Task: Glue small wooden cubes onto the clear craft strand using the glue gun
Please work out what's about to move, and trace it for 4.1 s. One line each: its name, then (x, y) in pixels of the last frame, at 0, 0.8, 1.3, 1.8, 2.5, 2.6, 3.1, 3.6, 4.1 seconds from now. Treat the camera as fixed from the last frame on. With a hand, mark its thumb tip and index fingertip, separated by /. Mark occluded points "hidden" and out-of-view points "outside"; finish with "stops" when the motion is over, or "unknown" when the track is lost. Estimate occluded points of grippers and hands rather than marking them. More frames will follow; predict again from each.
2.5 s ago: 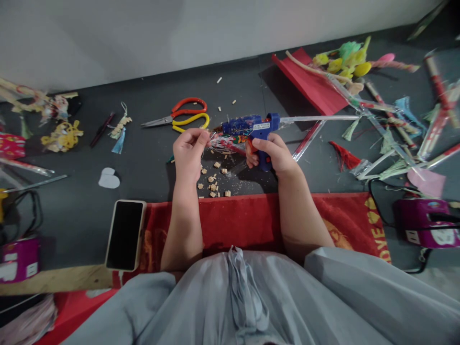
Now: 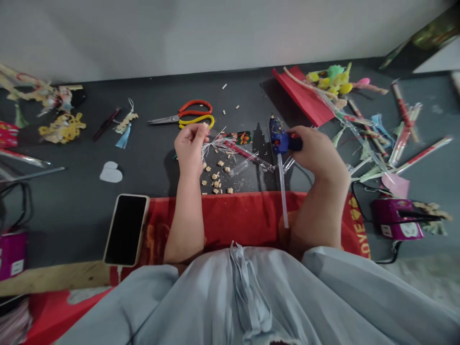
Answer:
small wooden cube craft piece: (207, 125) (204, 125) (202, 125) (207, 125) (221, 131) stops
small wooden cube: hidden hidden hidden (221, 142) (224, 131) stops
left hand: (206, 122)/(205, 128) (203, 120)/(202, 127) (201, 121)/(203, 127) (206, 123)/(208, 127) (220, 129)/(219, 134) (221, 131)/(221, 134) (222, 133)/(222, 135) stops
right hand: (291, 152)/(284, 136) (237, 151)/(231, 153) (219, 151)/(219, 152) (220, 143)/(222, 144) (223, 131)/(227, 134) (223, 131)/(227, 134) stops

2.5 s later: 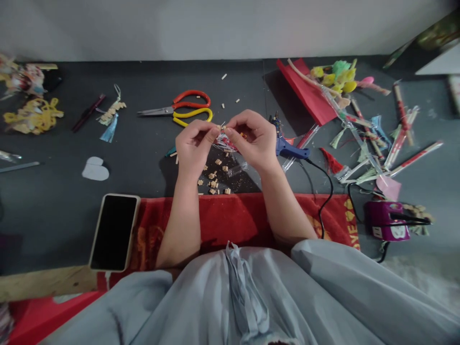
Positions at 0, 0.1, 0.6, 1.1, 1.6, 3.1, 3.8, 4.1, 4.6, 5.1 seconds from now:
left hand: (219, 126)/(218, 131) (220, 128)/(220, 132) (221, 130)/(221, 133) (223, 131)/(224, 134) (223, 131)/(220, 133) (228, 134)/(223, 138) (227, 132)/(224, 134) (225, 130)/(222, 130) (223, 129)/(220, 130) (222, 131)/(226, 123)

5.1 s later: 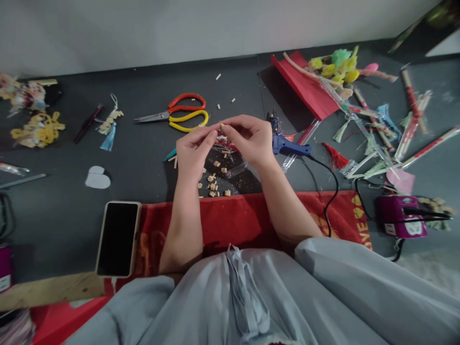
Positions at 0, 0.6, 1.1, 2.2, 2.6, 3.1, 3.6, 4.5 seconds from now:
small wooden cube craft piece: (220, 127) (219, 133) (217, 136) (218, 133) stops
left hand: (217, 134)/(220, 125) (214, 128)/(217, 136) (218, 137)/(214, 145) (217, 133)/(216, 137) stops
right hand: (221, 126)/(218, 127) (222, 135)/(221, 138) (223, 139)/(218, 140) (223, 135)/(221, 138) (227, 136)/(226, 140) (236, 130)/(236, 134) (227, 135)/(221, 129) (222, 130)/(223, 128)

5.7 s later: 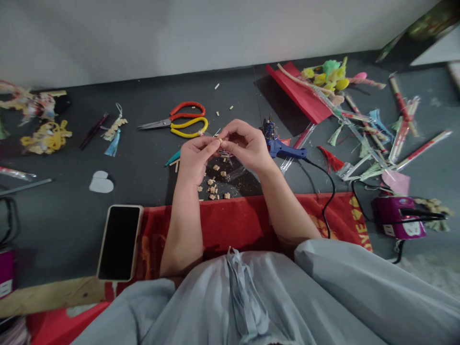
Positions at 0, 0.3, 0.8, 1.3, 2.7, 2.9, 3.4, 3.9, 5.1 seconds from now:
blue hot glue gun: (275, 144) (275, 144) (275, 144) (275, 144) (273, 144) (273, 143) (272, 142) (276, 132) (299, 109)
left hand: (222, 142)/(221, 143) (220, 143)/(219, 143) (217, 144)/(218, 144) (218, 143)/(219, 145) (215, 139)/(216, 141) stops
right hand: (218, 144)/(219, 141) (218, 146)/(218, 143) (215, 147)/(216, 143) (218, 145)/(216, 142) (284, 154)/(285, 137) (282, 155)/(282, 141) (282, 151)/(283, 139) (282, 145)/(277, 135) (290, 126)/(289, 133)

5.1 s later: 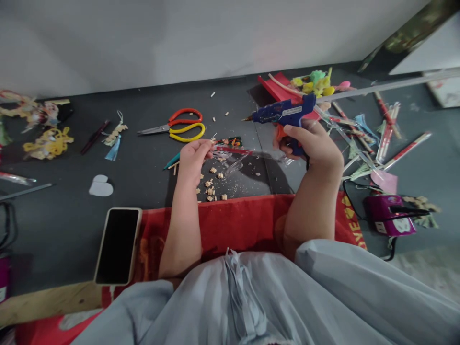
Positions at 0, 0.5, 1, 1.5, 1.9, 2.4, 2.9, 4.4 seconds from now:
blue hot glue gun: (287, 114) (265, 121) (257, 126) (258, 126) (259, 126) (264, 123) (264, 125) (264, 136)
small wooden cube craft piece: (213, 142) (214, 141) (213, 141) (213, 141) (214, 142) (214, 142) (215, 142) (203, 137)
left hand: (211, 142)/(213, 144) (210, 140)/(211, 143) (211, 141)/(212, 144) (214, 142)/(213, 145) (214, 142)/(214, 144) (215, 143)/(214, 145) (215, 144)/(214, 145) (203, 135)/(203, 138)
right hand: (280, 130)/(280, 136) (262, 132)/(261, 146) (256, 134)/(258, 151) (257, 136)/(260, 153) (258, 136)/(262, 152) (263, 135)/(263, 150) (263, 135)/(263, 150) (281, 145)/(271, 131)

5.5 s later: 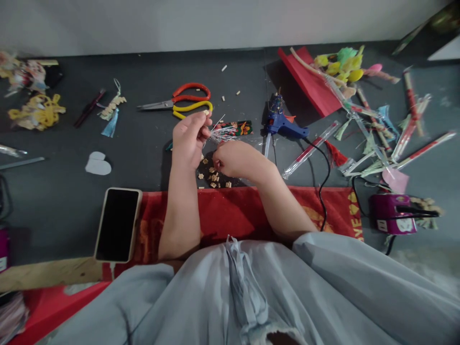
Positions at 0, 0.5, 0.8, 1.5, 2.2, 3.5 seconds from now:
small wooden cube craft piece: (208, 113) (208, 113) (208, 114) (224, 125) (225, 127) (226, 133)
small wooden cube: hidden hidden (217, 159) (232, 127) (231, 126) (230, 132)
left hand: (204, 112)/(208, 114) (206, 112)/(209, 115) (204, 113)/(209, 115) (224, 124)/(224, 129) (225, 128)/(225, 131) (228, 132)/(225, 137)
right hand: (223, 164)/(219, 167) (219, 162)/(218, 166) (222, 159)/(219, 163) (230, 129)/(234, 129) (233, 126)/(235, 127) (230, 132)/(231, 134)

